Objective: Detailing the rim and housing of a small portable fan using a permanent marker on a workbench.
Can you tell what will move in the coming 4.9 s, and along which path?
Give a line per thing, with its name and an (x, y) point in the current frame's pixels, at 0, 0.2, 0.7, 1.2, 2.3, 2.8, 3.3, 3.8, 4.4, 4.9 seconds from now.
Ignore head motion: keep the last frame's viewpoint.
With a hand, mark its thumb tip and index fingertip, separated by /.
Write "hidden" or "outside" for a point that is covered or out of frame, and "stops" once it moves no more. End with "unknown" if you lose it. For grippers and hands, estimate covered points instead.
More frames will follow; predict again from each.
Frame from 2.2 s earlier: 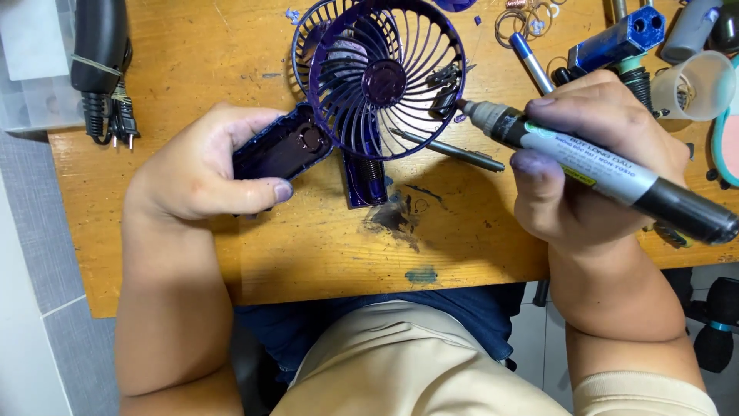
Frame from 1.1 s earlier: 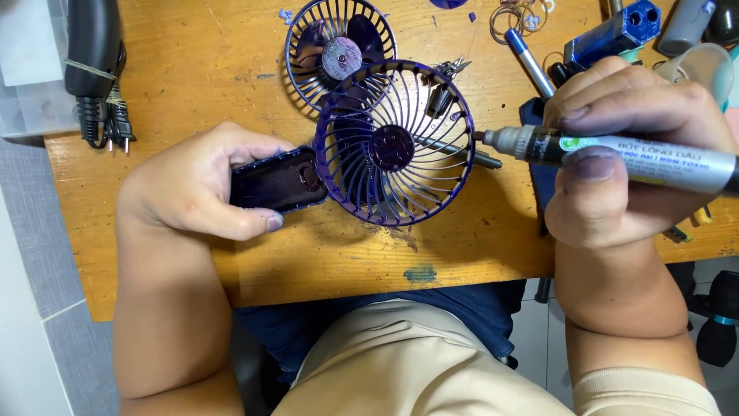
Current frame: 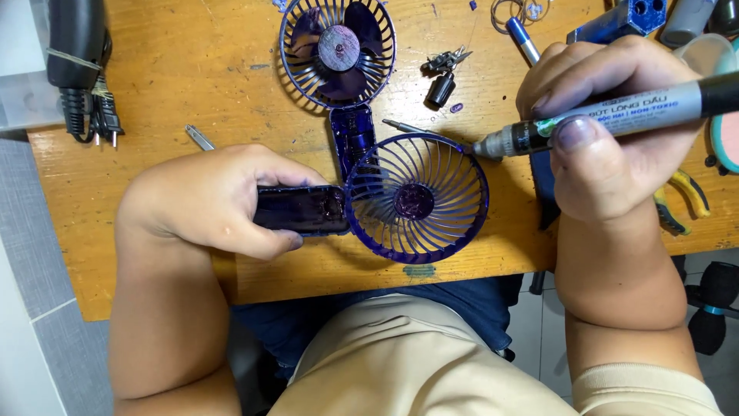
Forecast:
purple fan housing half with round grille and handle: (375, 205) (379, 212) (401, 248) (409, 272) (401, 78) (404, 82) (415, 87) (417, 94) (424, 100) (429, 105)
black and grey permanent marker: (618, 118) (606, 116) (549, 127) (490, 158) (671, 123) (528, 150) (507, 164) (490, 164) (502, 163) (515, 175)
left hand: (294, 239)/(322, 227) (298, 246)/(326, 234) (305, 268)/(353, 258) (315, 281)/(337, 278) (358, 174)/(371, 131) (369, 160)/(358, 162) (381, 172)/(365, 162) (382, 179)/(368, 151) (389, 189)/(371, 159) (384, 185)/(371, 148)
right hand: (566, 119)/(554, 100) (560, 120)/(546, 105) (491, 160)/(474, 147) (446, 199)/(437, 194) (640, 136)/(632, 87) (471, 141)/(490, 107) (459, 147)/(466, 115) (446, 150)/(469, 121) (461, 146)/(480, 121) (465, 160)/(475, 137)

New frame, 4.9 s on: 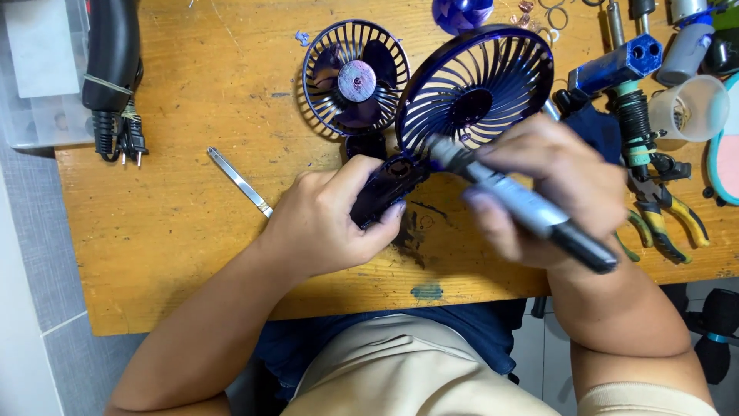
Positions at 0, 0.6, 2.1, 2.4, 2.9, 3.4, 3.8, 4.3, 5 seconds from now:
purple fan housing half with round grille and handle: (439, 135) (433, 128) (434, 147) (435, 147) (436, 140) (430, 127) (437, 127) (442, 124) (427, 117)
black and grey permanent marker: (522, 205) (521, 200) (542, 181) (553, 169) (559, 155) (531, 157) (537, 153) (537, 149) (541, 117)
left hand: (395, 209)/(382, 173) (390, 203)/(376, 166) (382, 187)/(380, 152) (384, 184)/(380, 152) (387, 186)/(379, 153) (362, 193)/(375, 147) (365, 192)/(376, 146) (370, 189)/(379, 143) (371, 183)/(364, 145)
right hand: (475, 189)/(484, 168) (472, 194)/(484, 161) (478, 186)/(498, 148) (480, 172)/(484, 147) (496, 149)/(514, 116) (475, 152)/(502, 119) (483, 150)/(508, 114) (484, 137)/(511, 108) (487, 116)/(508, 89)

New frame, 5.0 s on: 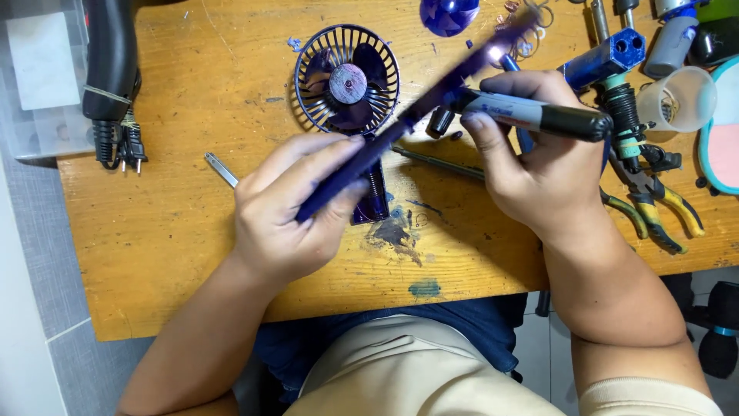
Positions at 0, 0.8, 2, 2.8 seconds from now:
purple fan housing half with round grille and handle: (413, 116) (426, 122) (410, 132) (375, 172)
black and grey permanent marker: (525, 113) (531, 103) (501, 127) (467, 156)
left hand: (361, 181)/(354, 145) (342, 179)/(353, 165) (323, 192)/(330, 184) (329, 240)/(324, 210)
right hand: (473, 114)/(493, 87) (479, 103)/(498, 84) (453, 127)/(473, 106) (426, 151)/(442, 129)

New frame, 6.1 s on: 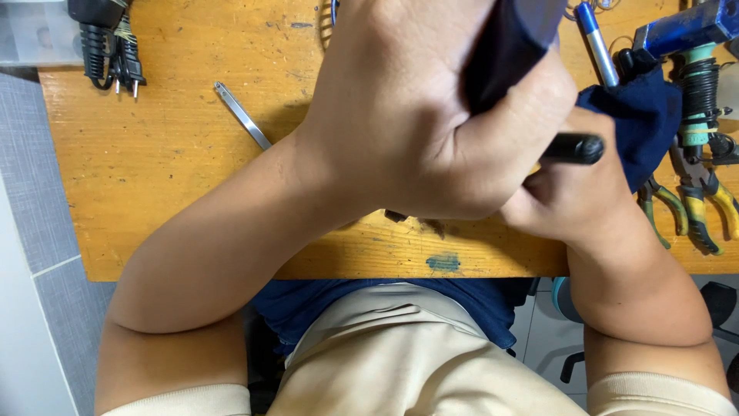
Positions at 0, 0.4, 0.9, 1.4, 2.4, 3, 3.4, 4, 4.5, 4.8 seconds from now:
purple fan housing half with round grille and handle: (502, 64) (485, 40) (398, 196) (410, 199) (412, 168) (412, 168) (410, 142) (415, 125) (407, 128) (413, 132)
black and grey permanent marker: (566, 148) (531, 168) (516, 170) (509, 182) (499, 208) (493, 219) (489, 216) (496, 225) (500, 233) (502, 222)
left hand: (351, 50)/(345, 19) (342, 84)/(336, 61) (345, 90)/(340, 76) (346, 87)/(341, 81) (342, 75)/(337, 86) (375, 35)/(366, 66) outside/(425, 34) outside outside outside
right hand: (491, 165)/(509, 164) (485, 174)/(508, 181) (470, 170)/(468, 147) (468, 178)/(459, 154) (473, 200)/(451, 159) (483, 236)/(448, 166) (477, 180)/(449, 159) (487, 197)/(461, 168) (480, 204)/(465, 177) (479, 193)/(467, 167)

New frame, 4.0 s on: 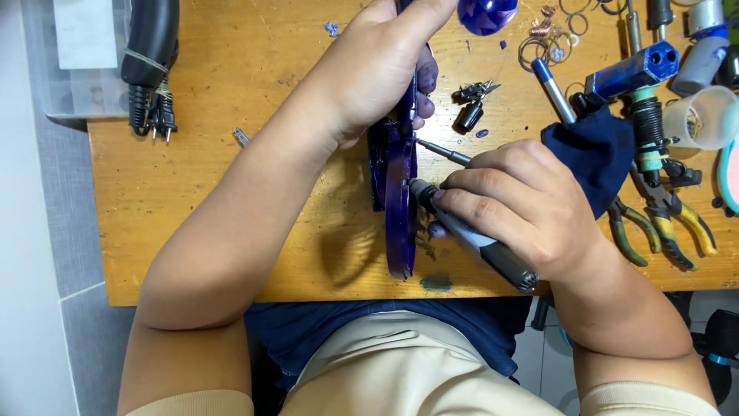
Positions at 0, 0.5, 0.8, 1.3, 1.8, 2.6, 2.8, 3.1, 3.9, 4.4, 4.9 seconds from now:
purple fan housing half with round grille and handle: (402, 156) (395, 158) (401, 162) (407, 164) (408, 157) (413, 158) (412, 163) (417, 171) (409, 161) stops
black and grey permanent marker: (473, 236) (477, 242) (478, 233) (481, 239) (484, 239) (486, 238) (489, 237) (501, 240) (508, 224) (505, 221) (489, 212)
left hand: outside/(443, 37) outside/(442, 32) outside/(457, 37) outside/(449, 45) outside/(445, 46) (459, 4)/(465, 47) (462, 8)/(463, 54) (471, 10)/(470, 45) (447, 22)/(468, 49) (451, 33)/(466, 68) (464, 38)/(470, 84)
right hand: (464, 211)/(442, 190) (458, 217)/(445, 197) (456, 209)/(446, 188) (453, 213)/(451, 192) (455, 214)/(452, 189) (474, 205)/(458, 195) (475, 210)/(459, 197) (462, 220)/(468, 194) (465, 222)/(468, 187) (458, 219)/(460, 186) (448, 214)/(453, 181)

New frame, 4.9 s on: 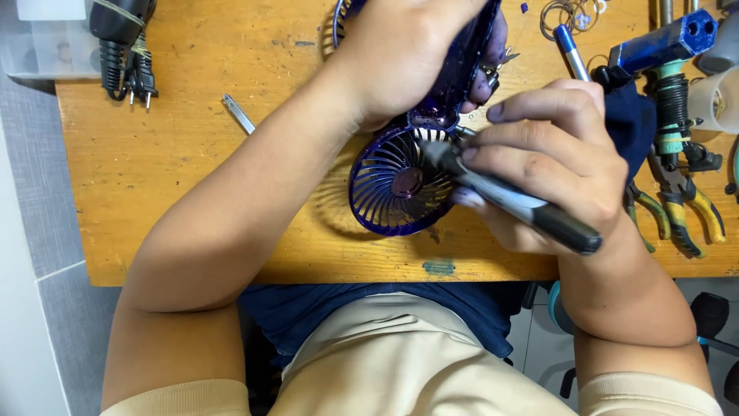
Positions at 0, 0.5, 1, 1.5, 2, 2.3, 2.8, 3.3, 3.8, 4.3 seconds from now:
black and grey permanent marker: (510, 196) (520, 199) (505, 196) (506, 204) (513, 202) (500, 203) (514, 211) (508, 218) (484, 224) (482, 226)
left hand: outside/(493, 49) outside/(491, 48) (492, 2)/(492, 58) (490, 6)/(493, 60) (497, 7)/(499, 64) (500, 7)/(497, 67) (507, 4)/(501, 73) (505, 0)/(498, 70) outside/(498, 71) (514, 24)/(523, 45)
right hand: (465, 198)/(470, 161) (463, 201)/(471, 165) (456, 193)/(463, 159) (462, 203)/(461, 172) (459, 204)/(466, 168) (451, 204)/(458, 172) (456, 214)/(464, 178) (452, 217)/(460, 181) (443, 216)/(441, 186) (446, 222)/(441, 193)

